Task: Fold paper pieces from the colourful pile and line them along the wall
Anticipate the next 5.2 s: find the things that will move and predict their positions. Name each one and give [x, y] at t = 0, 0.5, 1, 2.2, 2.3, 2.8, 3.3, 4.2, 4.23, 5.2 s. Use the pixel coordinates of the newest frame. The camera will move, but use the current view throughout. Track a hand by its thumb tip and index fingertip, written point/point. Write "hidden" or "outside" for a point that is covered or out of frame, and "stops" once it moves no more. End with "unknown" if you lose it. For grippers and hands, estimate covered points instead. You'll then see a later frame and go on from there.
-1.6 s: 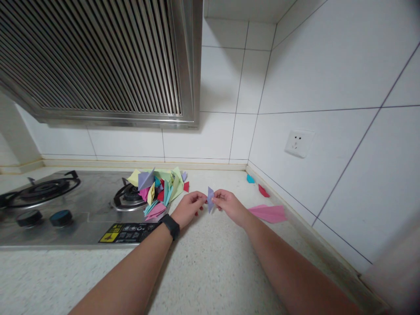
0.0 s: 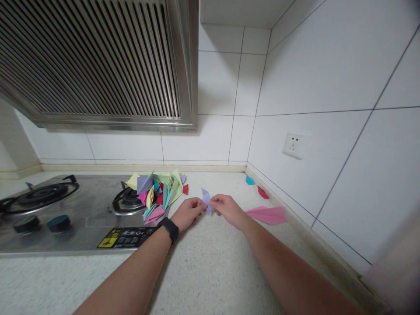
left hand: [208, 204]/[205, 210] [208, 205]/[206, 209] [208, 208]/[206, 210] [206, 203]/[205, 208] [206, 203]/[205, 208] [205, 202]/[204, 205] [205, 203]/[202, 206] [204, 200]/[201, 204] [204, 200]/[201, 204] [200, 196]/[201, 195]

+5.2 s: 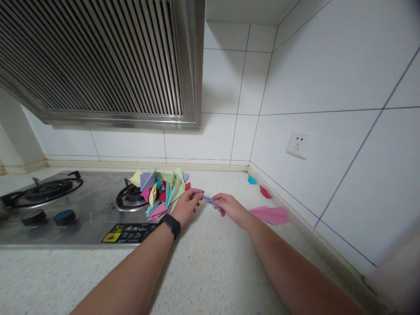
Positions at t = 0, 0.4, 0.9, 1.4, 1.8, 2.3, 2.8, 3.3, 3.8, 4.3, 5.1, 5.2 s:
small lavender paper boat: [210, 201] [212, 201] [210, 201] [211, 198] [209, 201] [211, 201] [206, 197] [203, 192] [246, 175] [262, 192] stops
left hand: [203, 194]/[204, 193] [204, 195]/[204, 196] [205, 195]/[206, 195] [207, 198]/[207, 200] [207, 201]/[208, 203] [209, 202]/[208, 204] [205, 198]/[204, 201] [203, 194]/[202, 195] [208, 203]/[208, 201] [211, 207]/[210, 210] stops
right hand: [214, 200]/[211, 201] [211, 205]/[211, 198] [212, 203]/[211, 201] [214, 198]/[212, 199] [212, 201]/[210, 203] [212, 200]/[211, 202] [213, 202]/[213, 198] [217, 201]/[210, 200] [248, 187]/[247, 185] [268, 202]/[264, 201] stops

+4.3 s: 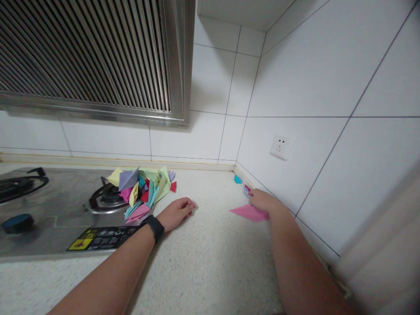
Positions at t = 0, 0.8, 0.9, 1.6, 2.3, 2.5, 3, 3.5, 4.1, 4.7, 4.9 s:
light blue paper airplane: [152, 192] [152, 192] [152, 192] [152, 192] [152, 192] [152, 192] [152, 192] [157, 186] [165, 179] [189, 185] [197, 190]
left hand: [196, 206]/[195, 210] [195, 206]/[196, 210] [195, 204]/[196, 209] [195, 205]/[196, 209] [193, 207]/[195, 210] [186, 202]/[187, 200] [165, 201]/[158, 201] unknown
right hand: [251, 200]/[248, 199] [249, 201]/[247, 199] [249, 201]/[247, 199] [239, 192]/[233, 188] [201, 221]/[194, 217] [201, 221]/[193, 216] [202, 221]/[193, 216] [202, 221]/[194, 216] [202, 221]/[194, 216] [202, 218]/[194, 213] [201, 212]/[197, 206]

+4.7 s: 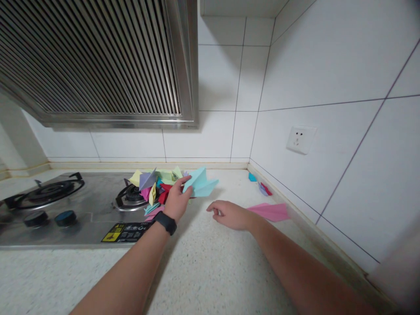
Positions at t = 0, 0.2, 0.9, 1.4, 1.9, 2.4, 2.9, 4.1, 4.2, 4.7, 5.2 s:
light blue paper airplane: [200, 184] [207, 188] [209, 184] [212, 192] [214, 193] [207, 198] [204, 196] [209, 198] [208, 197] [212, 196] [214, 194]
left hand: [193, 186]/[191, 177] [200, 191]/[199, 183] [205, 193]/[208, 195] [209, 199]/[213, 209] [203, 193]/[209, 197] [210, 201]/[211, 201] [208, 199]/[206, 201] [201, 190]/[199, 196] [201, 190]/[199, 196] [205, 193]/[204, 199] [204, 196]/[203, 200]
right hand: [216, 217]/[208, 211] [215, 211]/[211, 205] [216, 207]/[207, 192] [216, 201]/[210, 193] [220, 190]/[218, 194] [214, 196]/[211, 196] [213, 201]/[213, 200] [222, 188]/[224, 194] [223, 188]/[224, 194] [224, 188]/[225, 193] [224, 187]/[223, 190]

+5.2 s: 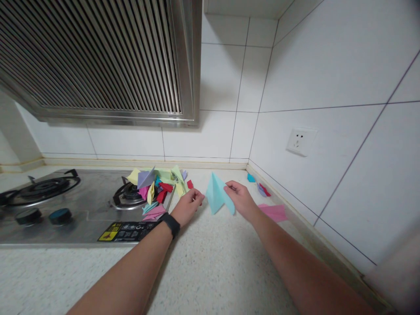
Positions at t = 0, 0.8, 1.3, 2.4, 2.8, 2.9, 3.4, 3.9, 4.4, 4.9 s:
left hand: [204, 195]/[202, 200] [201, 193]/[203, 199] [200, 189]/[202, 192] [202, 190]/[205, 187] [209, 200]/[209, 188] [208, 202]/[210, 188] [203, 192]/[203, 190] [198, 187]/[196, 187] [201, 189]/[200, 189] [203, 191]/[203, 189]

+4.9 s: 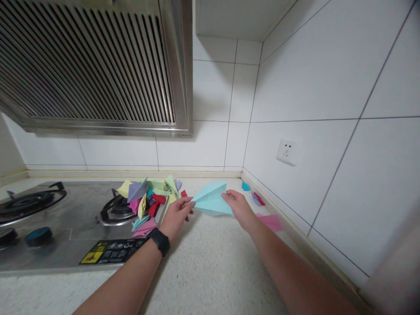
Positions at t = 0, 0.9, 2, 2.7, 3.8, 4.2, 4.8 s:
left hand: [195, 203]/[196, 201] [193, 202]/[194, 200] [190, 201]/[194, 205] [190, 199]/[193, 211] stops

